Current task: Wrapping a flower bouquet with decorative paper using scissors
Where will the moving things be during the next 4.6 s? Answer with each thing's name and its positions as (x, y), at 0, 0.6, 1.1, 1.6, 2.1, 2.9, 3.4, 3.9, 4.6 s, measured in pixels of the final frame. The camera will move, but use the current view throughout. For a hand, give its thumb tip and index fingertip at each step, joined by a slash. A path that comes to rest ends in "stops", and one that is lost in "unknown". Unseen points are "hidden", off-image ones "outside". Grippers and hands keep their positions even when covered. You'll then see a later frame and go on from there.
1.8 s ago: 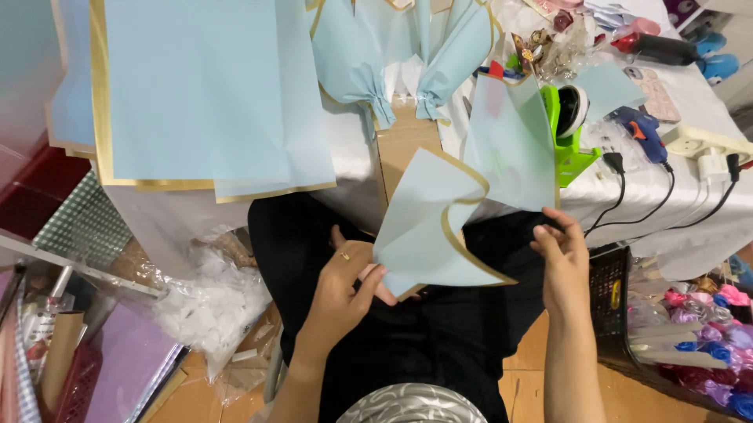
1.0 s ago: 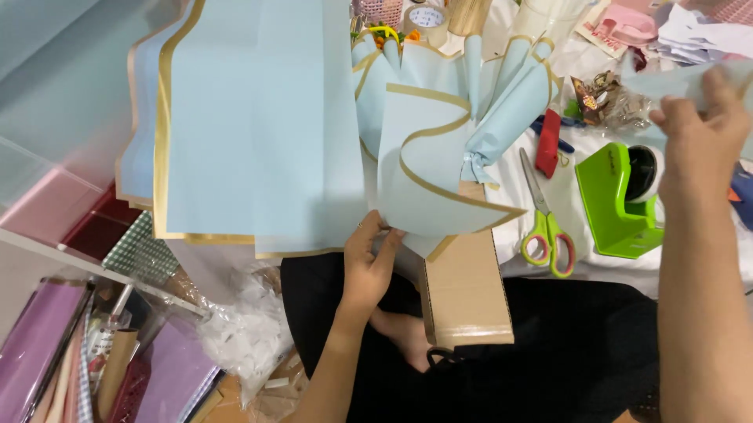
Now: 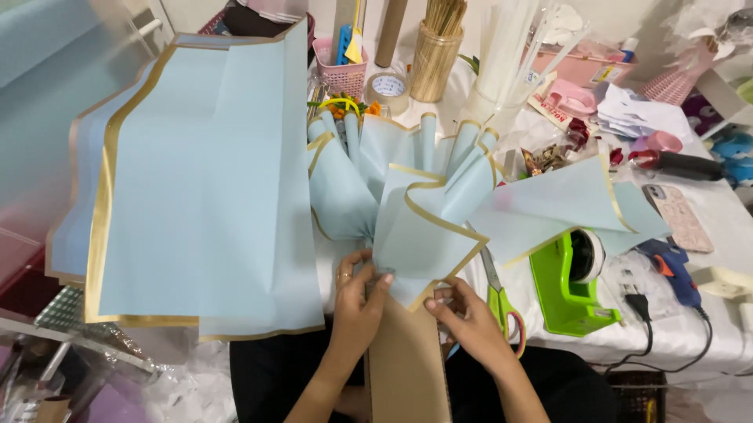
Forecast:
folded blue gold-edged paper: (421, 241) (420, 223) (429, 217) (425, 226) (428, 220) (429, 215) (433, 213) (427, 216) (425, 217)
blue paper bouquet on cardboard base: (394, 241) (400, 235) (376, 211) (375, 215) (377, 214) (377, 211) (378, 213) (373, 215) (372, 219)
left hand: (386, 276)/(390, 275) (379, 240)/(386, 241) (379, 227)/(369, 232) (378, 225)/(378, 227) (377, 223)/(374, 214) (370, 223)/(377, 227) (394, 236)/(385, 237) (378, 232)/(382, 237) (373, 239)/(383, 242)
right hand: (430, 304)/(434, 284) (404, 314)/(405, 295) (397, 317)/(392, 288) (401, 266)/(397, 273) (398, 262)/(401, 268) (405, 244)/(403, 262) (409, 244)/(407, 254) (403, 245)/(404, 265) (427, 231)/(451, 204)

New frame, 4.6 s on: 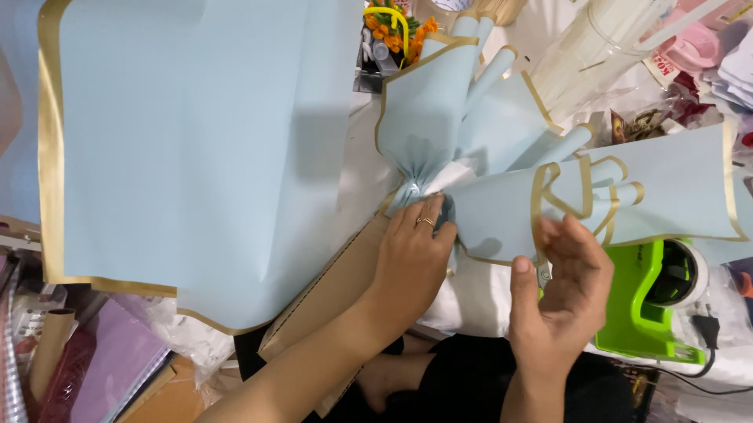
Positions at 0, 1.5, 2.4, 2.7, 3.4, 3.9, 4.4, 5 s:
folded blue gold-edged paper: (506, 215) (507, 210) (517, 209) (520, 206) (528, 214) (533, 223) (536, 215) (531, 205)
blue paper bouquet on cardboard base: (424, 197) (427, 198) (433, 197) (434, 196) (442, 198) (445, 200) (449, 197) (445, 191)
piece of clear tape: hidden hidden hidden hidden hidden hidden outside (655, 365)
left hand: (427, 231)/(441, 238) (437, 232)/(444, 240) (437, 273)/(449, 236) (435, 239)/(451, 237) (464, 232)/(460, 234) (460, 230)/(461, 232) (466, 227)/(465, 226) (460, 224)/(455, 230)
right hand: (525, 257)/(571, 223) (495, 199)/(530, 232) (545, 239)/(538, 240) (586, 257)/(578, 263) (701, 321)/(706, 307) (677, 309)/(702, 295) outside (655, 379)/(658, 380)

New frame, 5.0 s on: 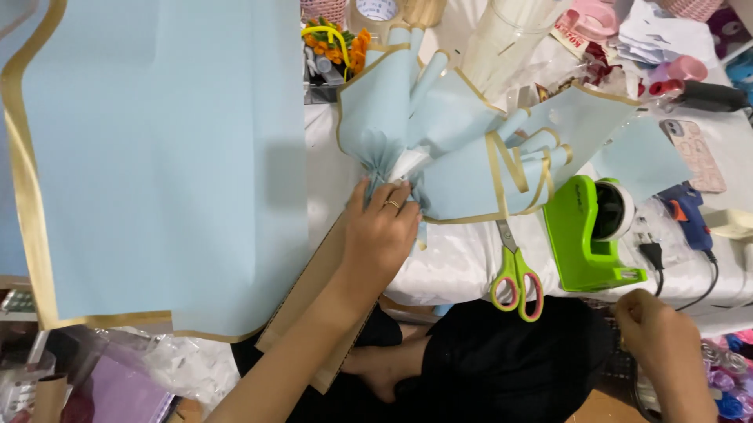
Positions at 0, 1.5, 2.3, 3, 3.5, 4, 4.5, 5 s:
folded blue gold-edged paper: (468, 180) (436, 165) (437, 163) (444, 163) (449, 166) (449, 170) (448, 170) (456, 181)
blue paper bouquet on cardboard base: (394, 182) (372, 173) (373, 173) (379, 170) (381, 171) (380, 173) (381, 175) (387, 181)
piece of clear tape: (614, 303) (399, 195) (399, 192) (408, 214) (411, 218) (410, 216) (421, 225) (431, 236)
left hand: (413, 208)/(409, 215) (386, 222)/(391, 197) (382, 209)/(390, 180) (392, 212)/(393, 183) (393, 203)/(395, 197) (386, 196)/(395, 191) (391, 193)/(397, 190) (405, 202)/(402, 197)
right hand: (616, 315)/(620, 317) (407, 197)/(410, 201) (405, 194)/(408, 203) (417, 225)/(432, 209) (420, 227)/(440, 221) (419, 228)/(438, 223) (431, 236)/(440, 239) (439, 238)/(460, 236)

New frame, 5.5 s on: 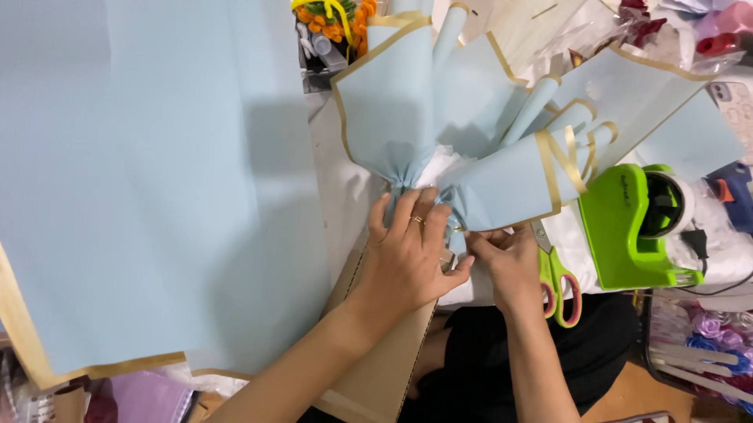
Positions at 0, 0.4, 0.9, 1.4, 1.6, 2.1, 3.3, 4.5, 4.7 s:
left hand: (465, 249)/(443, 214) (463, 252)/(443, 210) (468, 254)/(437, 228) (461, 243)/(430, 236) (459, 240)/(430, 236) (455, 241)/(427, 237) (455, 242)/(431, 237) (456, 236)/(438, 216) (456, 245)/(443, 215)
right hand: (464, 232)/(488, 216) (468, 230)/(483, 229) (550, 241)/(568, 237) (516, 221)/(514, 202) (497, 226)/(497, 208) (489, 220)/(481, 226) (509, 199)/(498, 195) (725, 217)/(739, 205) (698, 248)/(702, 233)

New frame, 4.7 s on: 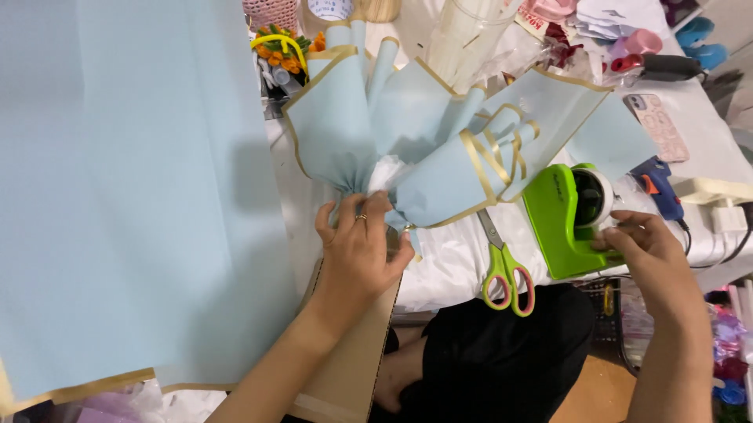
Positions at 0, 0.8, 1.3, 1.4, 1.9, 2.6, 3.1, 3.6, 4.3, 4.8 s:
piece of clear tape: hidden (692, 306) (594, 312) (569, 331) (434, 234) (420, 231) stops
left hand: (401, 236)/(386, 209) (386, 235)/(392, 210) (383, 237)/(392, 214) (385, 234)/(394, 213) (422, 223)/(400, 211) (389, 222)/(391, 223) (383, 212)/(386, 219) (375, 209)/(384, 208) (382, 208)/(380, 210) (374, 193)/(388, 199)
right hand: (613, 228)/(616, 215) (692, 319)/(694, 300) (602, 317)/(602, 317) (586, 341)/(583, 341) (449, 240)/(448, 244) (436, 247)/(434, 218) (450, 240)/(444, 244) (441, 237)/(437, 242) (434, 230)/(436, 230) (433, 231)/(437, 232)

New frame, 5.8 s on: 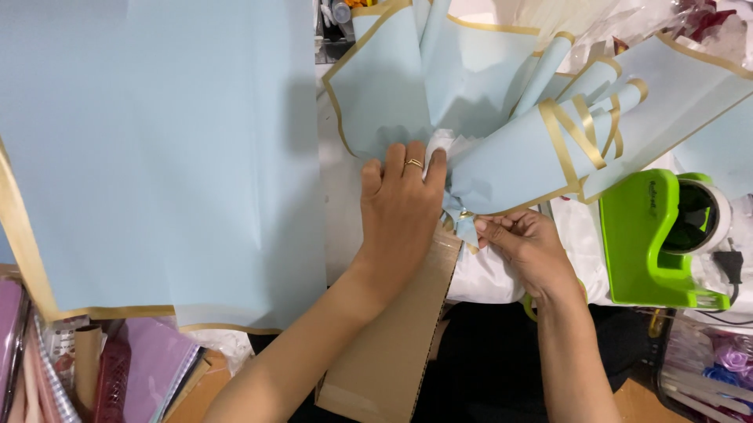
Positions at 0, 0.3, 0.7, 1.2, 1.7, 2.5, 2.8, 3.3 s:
folded blue gold-edged paper: (518, 162) (521, 165) (522, 165) (514, 165) (512, 164) (538, 215) (529, 210) (525, 213)
blue paper bouquet on cardboard base: (429, 174) (431, 174) (430, 177) (420, 180) (420, 185) (435, 206) (430, 213) (425, 211)
left hand: (417, 165)/(430, 171) (416, 167)/(427, 189) (439, 204)/(446, 196) (427, 224)/(442, 192) (422, 224)/(442, 191) (418, 254)/(446, 226) (424, 263)/(444, 248) (428, 263)/(443, 245)
right hand: (477, 221)/(484, 222) (479, 223)/(483, 224) (478, 224)/(487, 227) (478, 230)/(484, 234) (467, 221)/(478, 233) (498, 261)/(480, 266) (650, 287)/(656, 241) (513, 243)/(527, 238)

